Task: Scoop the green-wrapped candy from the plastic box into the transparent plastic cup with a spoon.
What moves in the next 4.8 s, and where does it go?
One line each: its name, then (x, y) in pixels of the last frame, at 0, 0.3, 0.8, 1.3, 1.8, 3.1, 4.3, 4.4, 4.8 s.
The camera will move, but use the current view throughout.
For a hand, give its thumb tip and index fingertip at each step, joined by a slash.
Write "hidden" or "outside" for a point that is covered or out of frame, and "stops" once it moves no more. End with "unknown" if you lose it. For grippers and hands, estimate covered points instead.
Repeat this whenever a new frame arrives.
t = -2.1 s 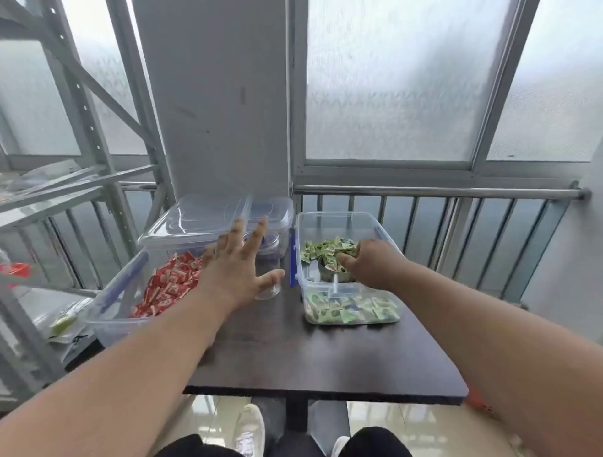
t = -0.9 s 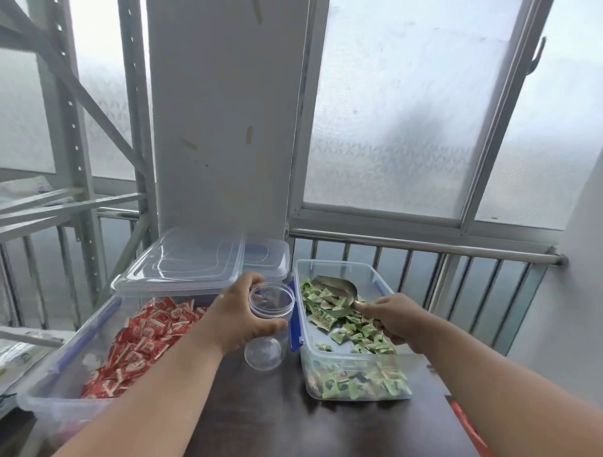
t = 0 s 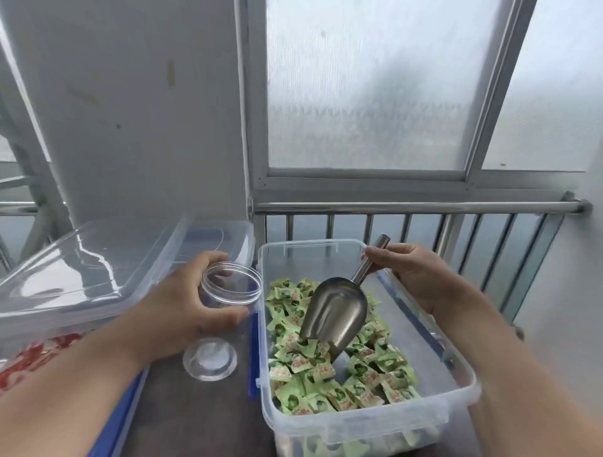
transparent plastic cup: (221, 320) (215, 319) (217, 301) (207, 319) (207, 320) (204, 318) (204, 319) (203, 316) (210, 310)
metal scoop: (338, 307) (322, 313) (320, 274) (364, 256) (348, 272) (318, 300) (274, 254) (271, 255) (284, 229)
left hand: (249, 324)/(236, 259) (242, 321)/(219, 259) (251, 303)/(230, 242) (247, 310)/(233, 256) (245, 309)/(232, 259) (243, 301)/(223, 254) (242, 311)/(231, 258) (242, 314)/(231, 259) (244, 303)/(229, 251)
right hand: (365, 248)/(361, 261) (353, 258)/(355, 264) (367, 241)/(361, 256) (394, 203)/(401, 218) (368, 243)/(362, 247) (355, 255)/(353, 271) (345, 206)/(330, 213) (344, 203)/(328, 207) (361, 175)/(350, 179)

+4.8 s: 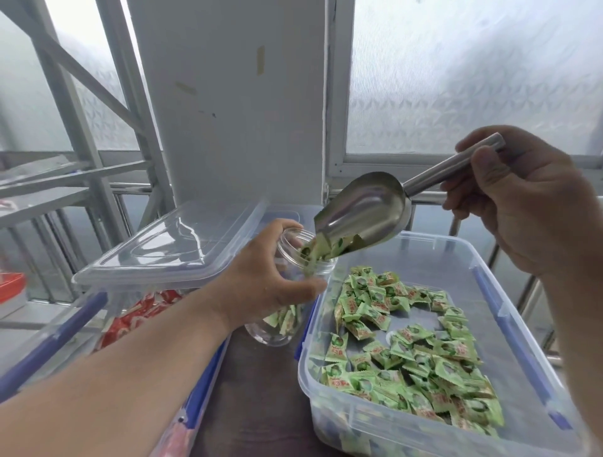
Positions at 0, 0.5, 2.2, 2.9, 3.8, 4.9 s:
transparent plastic cup: (289, 287) (287, 293) (275, 306) stops
metal scoop: (370, 210) (406, 221) (387, 279) (344, 246) (404, 227) (411, 315)
left hand: (323, 284)/(309, 232) (326, 288)/(305, 231) (318, 292)/(301, 244) (319, 291)/(297, 237) (319, 290)/(297, 243) (318, 288)/(298, 247)
right hand: (472, 149)/(458, 153) (497, 192)/(482, 190) (415, 307)/(415, 313) (390, 252)/(395, 270) (459, 220)/(449, 224) (460, 273)/(442, 284)

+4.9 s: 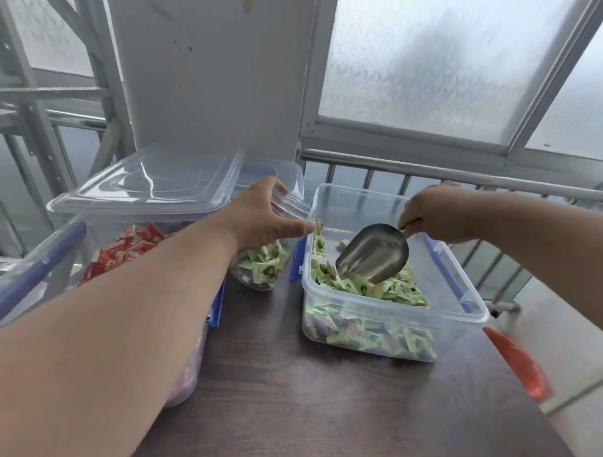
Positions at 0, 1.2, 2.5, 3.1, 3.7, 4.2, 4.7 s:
metal scoop: (375, 253) (369, 231) (376, 206) (345, 232) (347, 209) (347, 219) (345, 216)
right hand: (415, 220)/(400, 229) (412, 224)/(411, 230) (413, 192)/(401, 193) (364, 228)/(377, 239) (379, 200)/(366, 194) (377, 213)/(362, 200) (376, 209)/(364, 208)

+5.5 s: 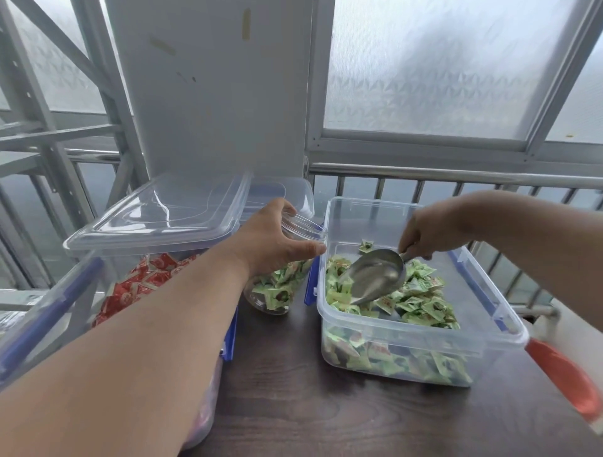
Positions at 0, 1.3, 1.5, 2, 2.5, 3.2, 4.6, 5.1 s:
metal scoop: (375, 275) (346, 202) (326, 192) (382, 213) (378, 220) (376, 274) (382, 224) (332, 203)
right hand: (405, 255)/(410, 263) (376, 169)/(396, 191) (345, 146)/(371, 159) (410, 181)/(438, 194) (425, 207)/(412, 208) (403, 238)/(394, 244) (399, 196)/(410, 213) (366, 159)/(380, 176)

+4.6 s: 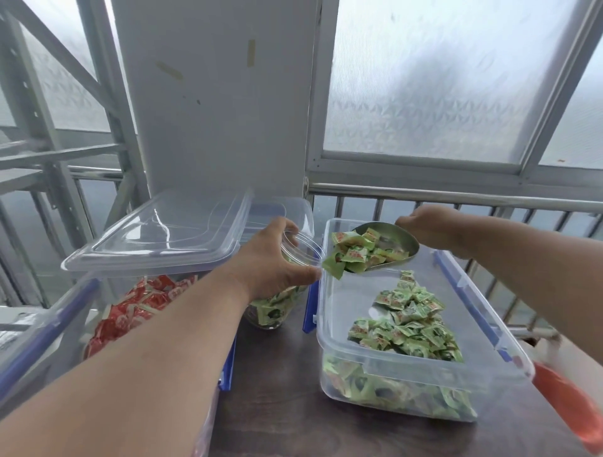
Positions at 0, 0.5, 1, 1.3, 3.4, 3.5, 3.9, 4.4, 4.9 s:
metal scoop: (382, 247) (333, 226) (323, 202) (333, 200) hidden (344, 240) (354, 227) (409, 264) (417, 293)
left hand: (323, 272)/(301, 230) (324, 271)/(302, 230) (319, 258)/(286, 219) (317, 257)/(286, 223) (293, 289)/(280, 276) (298, 284)/(279, 274) (319, 279)/(316, 246) (314, 278)/(288, 223) (317, 289)/(304, 235)
right hand: (399, 220)/(410, 237) (366, 183)/(380, 201) (355, 142)/(369, 158) (374, 146)/(378, 170) unknown

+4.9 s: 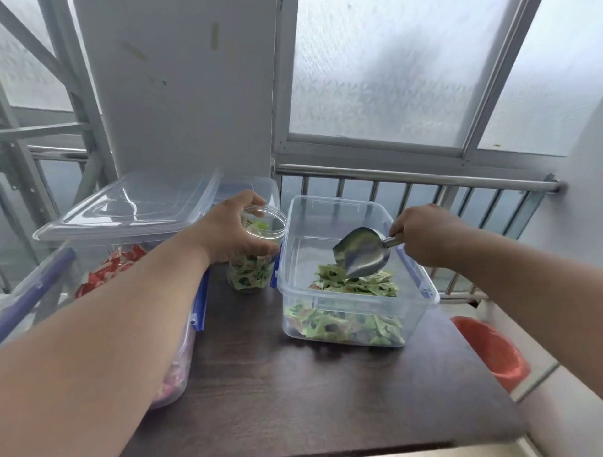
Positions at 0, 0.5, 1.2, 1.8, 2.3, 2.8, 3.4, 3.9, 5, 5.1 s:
metal scoop: (363, 253) (326, 269) (324, 266) (324, 236) (297, 195) (307, 160) (361, 225) (334, 244) (322, 286) (321, 283)
left hand: (279, 250)/(268, 207) (278, 246)/(267, 206) (278, 245)/(266, 205) (279, 248)/(264, 203) (280, 245)/(252, 196) (280, 242)/(250, 197) (279, 236)/(267, 221) (277, 237)/(266, 218) (277, 236)/(266, 204) (276, 235)/(264, 203)
right hand: (417, 234)/(392, 241) (374, 246)/(358, 254) (377, 256)/(360, 260) (357, 253)/(354, 261) (355, 194)/(341, 199) (366, 166)/(355, 156) (387, 221)/(380, 224) (370, 229)/(364, 230) (343, 261)/(340, 274) (340, 260)/(336, 272)

